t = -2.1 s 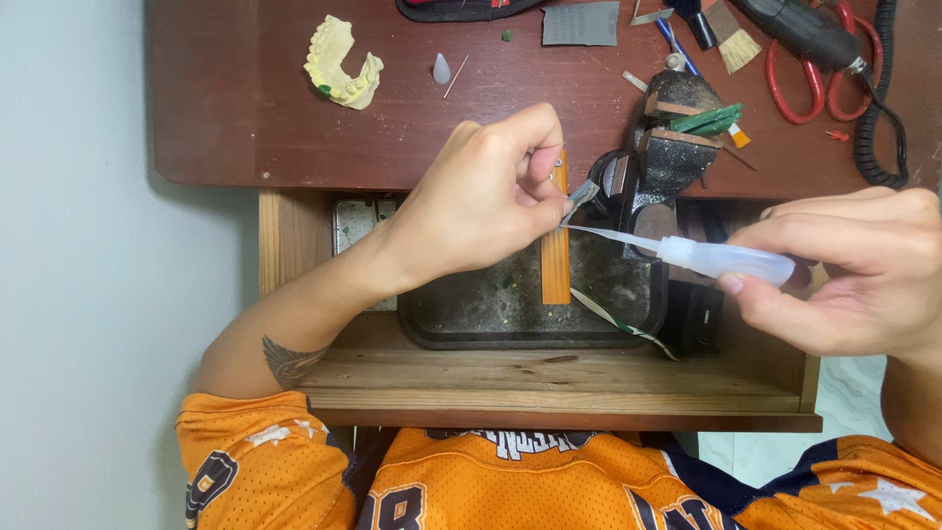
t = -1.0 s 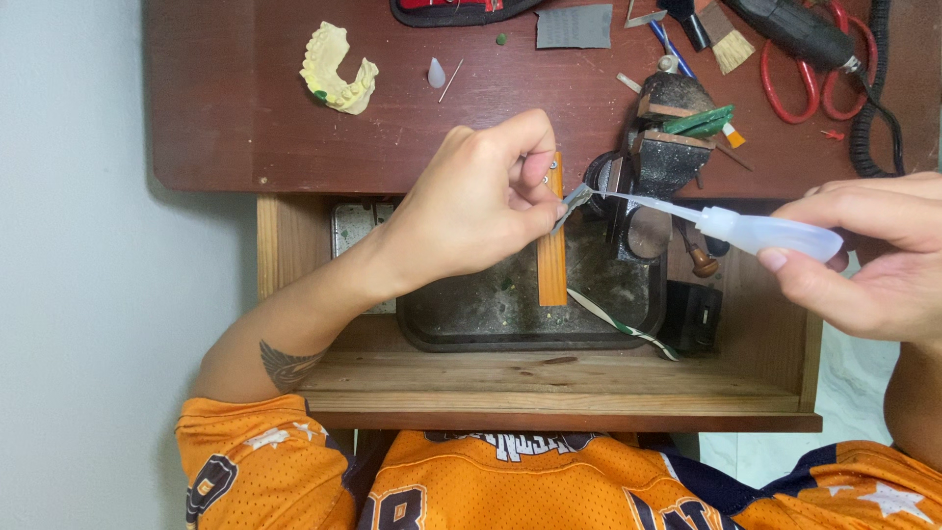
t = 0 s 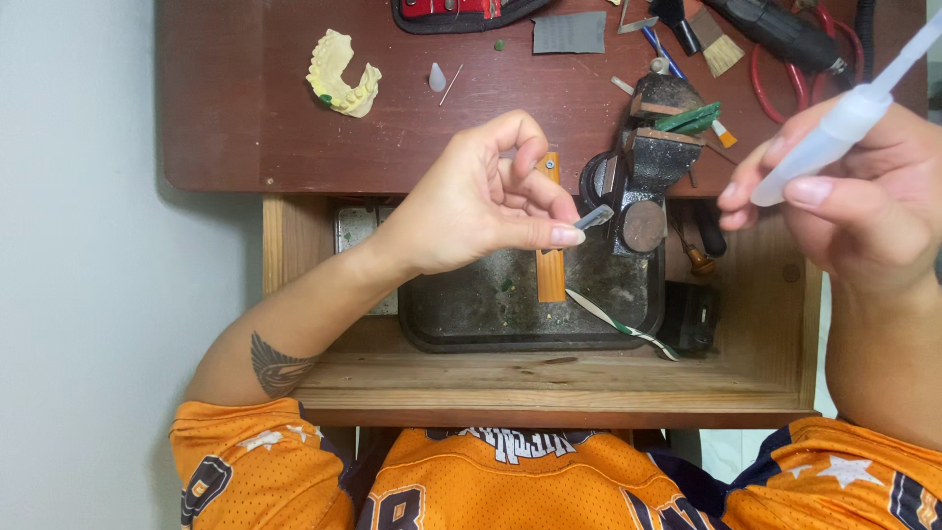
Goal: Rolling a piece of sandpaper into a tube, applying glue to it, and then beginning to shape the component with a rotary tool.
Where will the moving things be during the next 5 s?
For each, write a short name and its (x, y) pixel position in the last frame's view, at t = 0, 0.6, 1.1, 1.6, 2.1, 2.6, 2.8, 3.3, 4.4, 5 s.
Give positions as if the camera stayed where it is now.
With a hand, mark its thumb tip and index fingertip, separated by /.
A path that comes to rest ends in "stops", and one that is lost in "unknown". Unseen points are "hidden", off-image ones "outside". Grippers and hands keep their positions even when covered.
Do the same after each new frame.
small gray sandpaper roll: (592, 219) (620, 231) (602, 223) (604, 219) (618, 221) (609, 237) (610, 233) (623, 249) (622, 236) (612, 240)
white glue bottle with long nozzle: (821, 147) (759, 189) (721, 198) (756, 237) (774, 253) (784, 300) (782, 274) (766, 207) (783, 217) (772, 216)
left hand: (573, 240)/(519, 179) (604, 248)/(546, 176) (588, 230)/(554, 187) (584, 211)/(570, 222) (613, 219)/(614, 198) (607, 242)/(599, 245) (603, 241)/(595, 237) (595, 251)/(593, 248) (599, 276)/(597, 227) (579, 238)/(580, 236)
right hand: (797, 191)/(776, 153) (637, 260)/(724, 210) (610, 224)/(697, 216) (614, 228)/(715, 223) (632, 228)/(742, 233) (643, 252)/(749, 270) (633, 248)/(742, 249) (636, 257)/(724, 219) (640, 246)/(741, 220) (637, 266)/(732, 223)

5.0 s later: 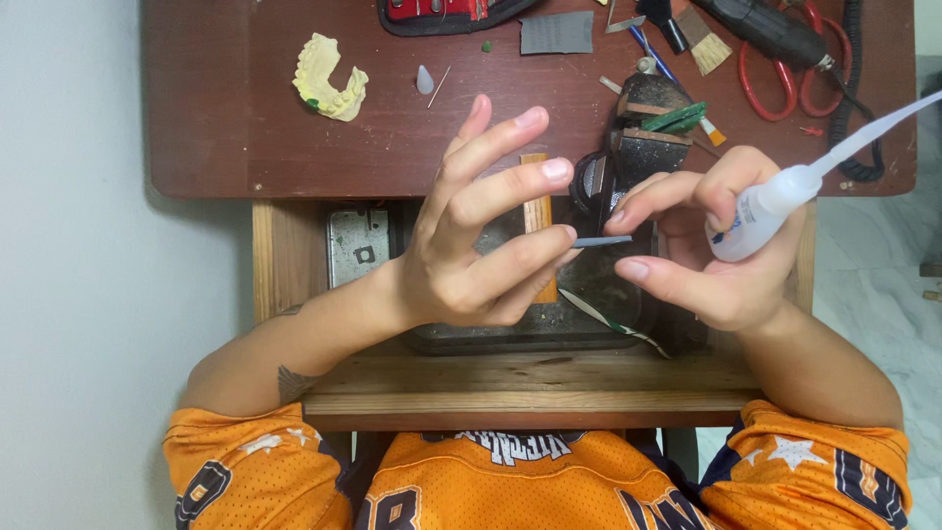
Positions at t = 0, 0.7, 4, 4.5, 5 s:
small gray sandpaper roll: (599, 241) (603, 245) (493, 241) (490, 236) (478, 216)
white glue bottle with long nozzle: (758, 215) (728, 209) hidden hidden hidden
left hand: (566, 240)/(567, 238) (563, 250)/(580, 239) (486, 240)/(490, 231) (483, 230)/(493, 229) (473, 221)/(485, 210)
right hand: (627, 267)/(719, 222) (607, 258)/(690, 220) unknown

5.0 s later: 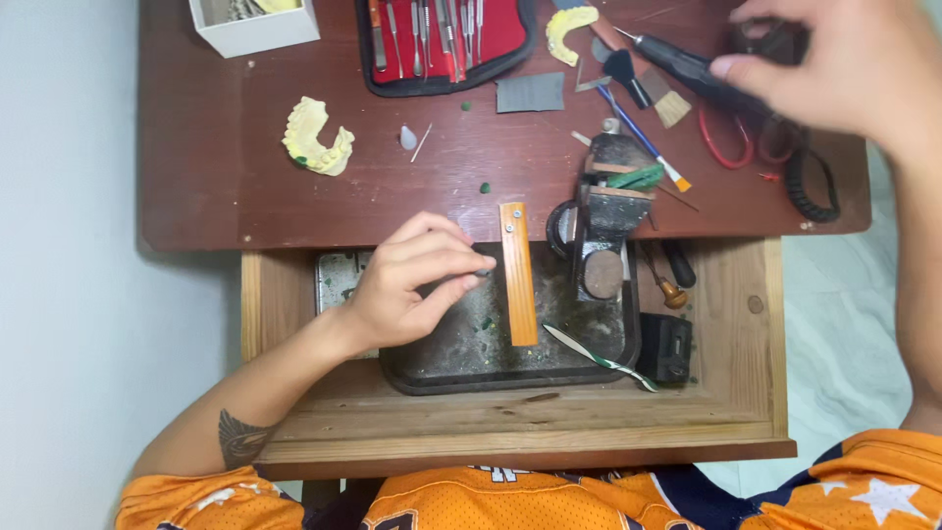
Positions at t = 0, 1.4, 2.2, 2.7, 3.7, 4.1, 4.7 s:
small gray sandpaper roll: (483, 271) (571, 256) (582, 270) (588, 270) (533, 242) (557, 246) (564, 239)
black corded rotary tool: (699, 77) (777, 301) (759, 325) (745, 317) (775, 107) (699, 75) (714, 110)
left hand: (478, 275)/(490, 265) (553, 255)/(563, 240) (567, 266)/(571, 253) (590, 273)/(581, 246) (520, 243)/(521, 233) (545, 270)/(547, 251) (555, 259)/(567, 260)
right hand: (727, 67)/(741, 25) (760, 274)/(767, 245) (717, 282)/(721, 251) (709, 282)/(720, 246) (722, 93)/(747, 67) (649, 62)/(680, 54) (746, 155)/(777, 138)

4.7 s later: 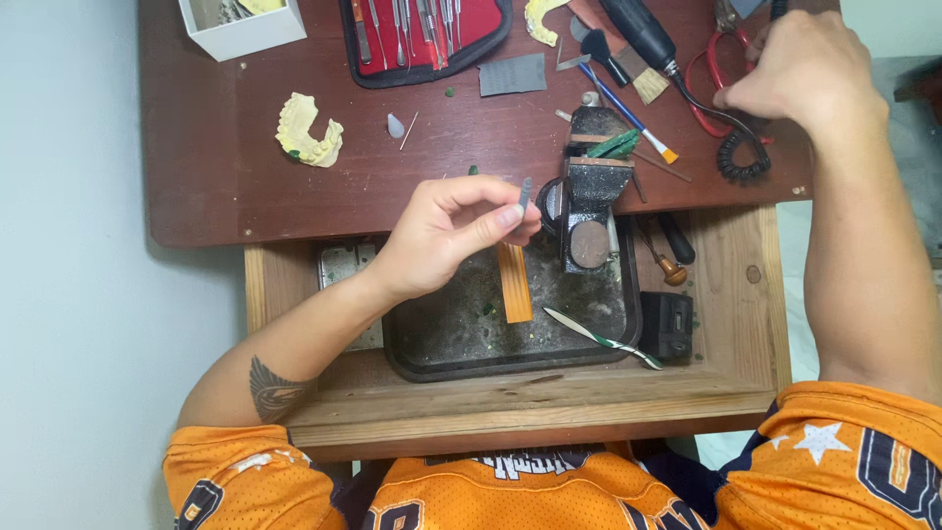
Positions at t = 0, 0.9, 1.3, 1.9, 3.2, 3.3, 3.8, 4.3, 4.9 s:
small gray sandpaper roll: (524, 196) (523, 205) (529, 196) (560, 180) (590, 180) (575, 211) (566, 239) (550, 238) (544, 277)
red-handled scissors: (727, 44) (722, 52) (772, 34) (631, 224) (671, 179) (665, 186) (659, 217) (636, 227) (630, 259)
left hand: (517, 217)/(531, 217) (515, 227)/(519, 213) (519, 217)/(527, 204) (550, 202)/(554, 184) (575, 192)/(596, 171) (564, 211)/(583, 192) (553, 238)/(566, 222) (552, 250)/(549, 224) (551, 290)/(545, 263)
right hand: (722, 101)/(752, 80) (706, 87)/(752, 67) (772, 20)/(762, 12) (617, 295)/(638, 191) (659, 231)/(724, 145) (643, 266)/(722, 140) (611, 313)/(717, 168) (587, 315)/(700, 194) (573, 344)/(687, 209)

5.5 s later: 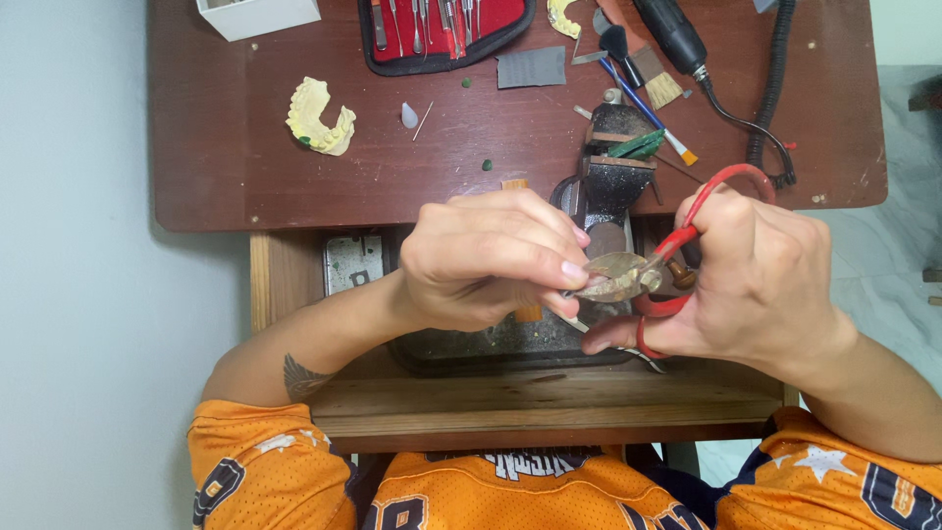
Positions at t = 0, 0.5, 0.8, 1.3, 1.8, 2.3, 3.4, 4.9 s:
red-handled scissors: (664, 269) (667, 269) (668, 272) (667, 266) (695, 265) (672, 260) (658, 262) hidden
left hand: (575, 306)/(573, 277) (577, 307)/(577, 276) (577, 310)/(574, 278) (574, 300)/(575, 271) (583, 286)/(589, 255) (570, 293)/(577, 264) (564, 295)/(571, 266) (559, 242)/(561, 217)
right hand: (586, 355)/(700, 214) (585, 355)/(712, 219) (586, 356)/(711, 220) (592, 329)/(738, 218) (611, 363)/(730, 218) (593, 355)/(710, 209) (577, 339)/(712, 218) unknown

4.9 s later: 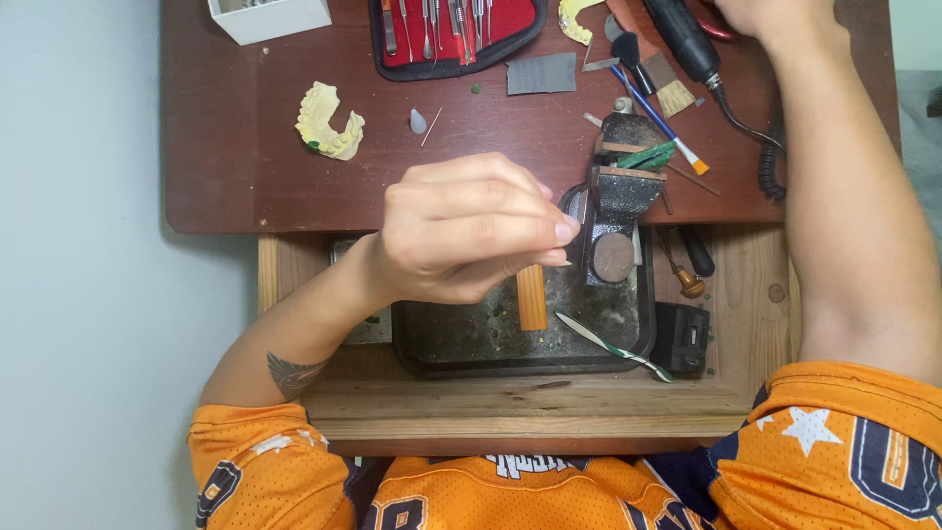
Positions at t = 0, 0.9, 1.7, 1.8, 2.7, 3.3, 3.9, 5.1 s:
small gray sandpaper roll: hidden hidden hidden hidden (510, 230) (512, 250) (512, 251) (534, 267)
black corded rotary tool: (680, 34) (680, 34) (680, 34) (680, 34) (792, 130) (681, 277) (672, 273) (648, 279)
red-handled scissors: hidden (757, 17) (738, 31) (739, 23) (748, 36) stops
left hand: (563, 256)/(566, 232) (520, 279)/(517, 264) (500, 252)/(511, 242) (497, 250)/(512, 244) (511, 245)/(512, 222) (513, 254)/(516, 234) (507, 249)/(517, 235) (531, 268)/(532, 257)

